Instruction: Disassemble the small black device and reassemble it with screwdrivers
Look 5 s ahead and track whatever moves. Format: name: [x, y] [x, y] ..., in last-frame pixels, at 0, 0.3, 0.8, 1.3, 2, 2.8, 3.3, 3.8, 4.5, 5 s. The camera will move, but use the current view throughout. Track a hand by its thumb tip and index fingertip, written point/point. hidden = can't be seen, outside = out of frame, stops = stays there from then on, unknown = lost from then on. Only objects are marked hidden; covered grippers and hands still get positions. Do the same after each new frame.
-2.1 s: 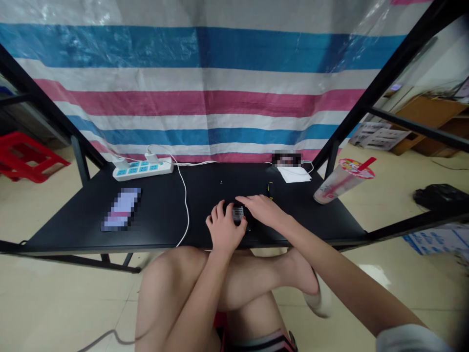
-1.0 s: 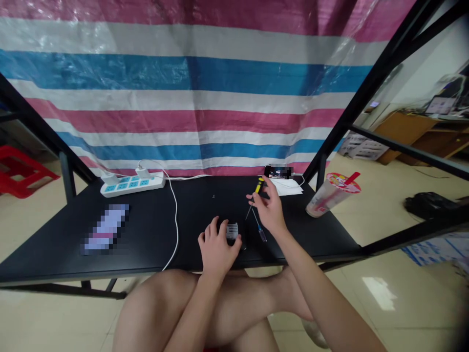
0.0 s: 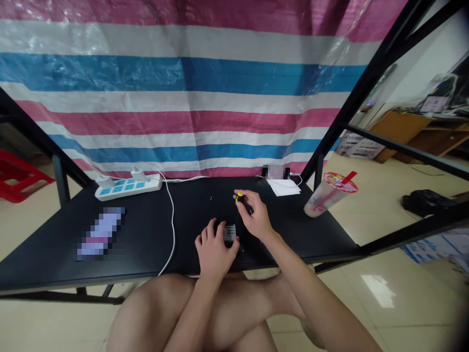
yellow and black screwdriver: [240, 205] [242, 204] [239, 192] [244, 192] [244, 192] [242, 192] [245, 193] stops
small black device with label: [229, 234] [230, 233] [233, 223] stops
left hand: [232, 237]/[225, 223] [232, 236]/[225, 223] [237, 225]/[229, 211] stops
right hand: [239, 205]/[239, 194] [243, 201]/[242, 195] [240, 190]/[237, 187] [244, 192]/[245, 189] [244, 194]/[243, 191] [246, 191]/[242, 190] [244, 195]/[244, 190] [249, 192]/[246, 192] [247, 193]/[246, 191] [244, 194]/[247, 191]

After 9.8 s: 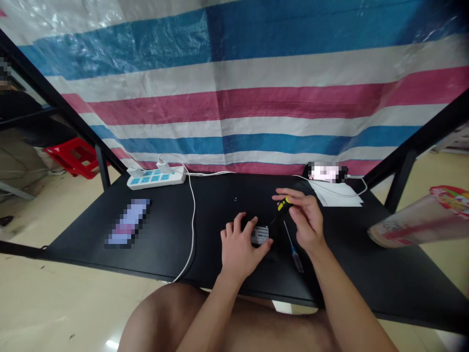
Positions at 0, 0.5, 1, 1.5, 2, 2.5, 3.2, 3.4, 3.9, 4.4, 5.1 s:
yellow and black screwdriver: [281, 208] [280, 212] [277, 213] [279, 210] [266, 203] [256, 197] [256, 193] [257, 195] [296, 247] [299, 256] [287, 247]
right hand: [291, 209]/[289, 203] [276, 211]/[288, 208] [280, 215]/[284, 210] [280, 217]/[288, 207] unknown

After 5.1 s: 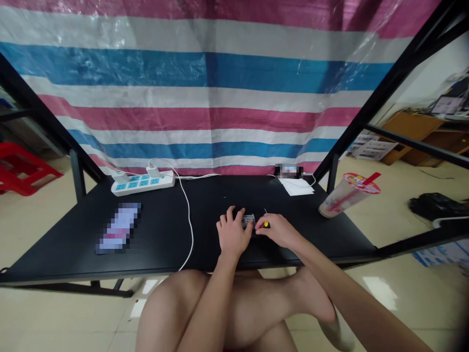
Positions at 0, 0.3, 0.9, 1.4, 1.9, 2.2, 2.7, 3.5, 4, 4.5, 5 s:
yellow and black screwdriver: [269, 226] [269, 226] [279, 207] [271, 210] [264, 212] [270, 215] [267, 213] [265, 215] [264, 217] [267, 216] [263, 214]
right hand: [257, 231]/[256, 231] [257, 233]/[256, 232] [276, 201]/[281, 203] [266, 205]/[270, 206] [265, 212]/[266, 207] [268, 215]/[271, 210] [266, 215]/[268, 212] [268, 218]/[268, 212] [265, 220]/[264, 213] [268, 220]/[270, 216] [264, 219]/[265, 214]

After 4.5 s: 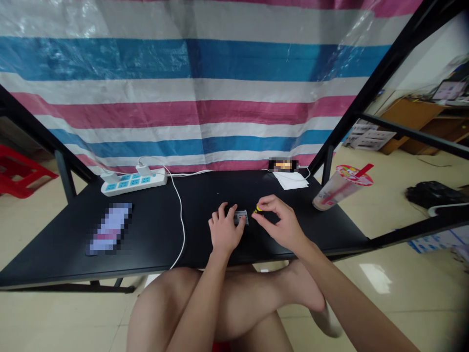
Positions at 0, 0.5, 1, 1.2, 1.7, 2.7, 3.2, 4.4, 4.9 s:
yellow and black screwdriver: [256, 212] [252, 210] [257, 211] [252, 211] [256, 212] [256, 194] [261, 190] stops
small black device with label: [240, 218] [240, 218] [240, 218] [240, 218] [239, 218] [240, 209] stops
left hand: [242, 217]/[235, 206] [242, 217]/[235, 206] [242, 217]/[235, 206] [242, 217]/[235, 206] [241, 218]/[235, 206] [239, 207]/[234, 199] stops
right hand: [257, 216]/[258, 212] [253, 215]/[254, 210] [253, 216]/[258, 207] [255, 216]/[255, 210] [253, 216]/[258, 211] [257, 195]/[254, 189] [261, 197]/[264, 191] stops

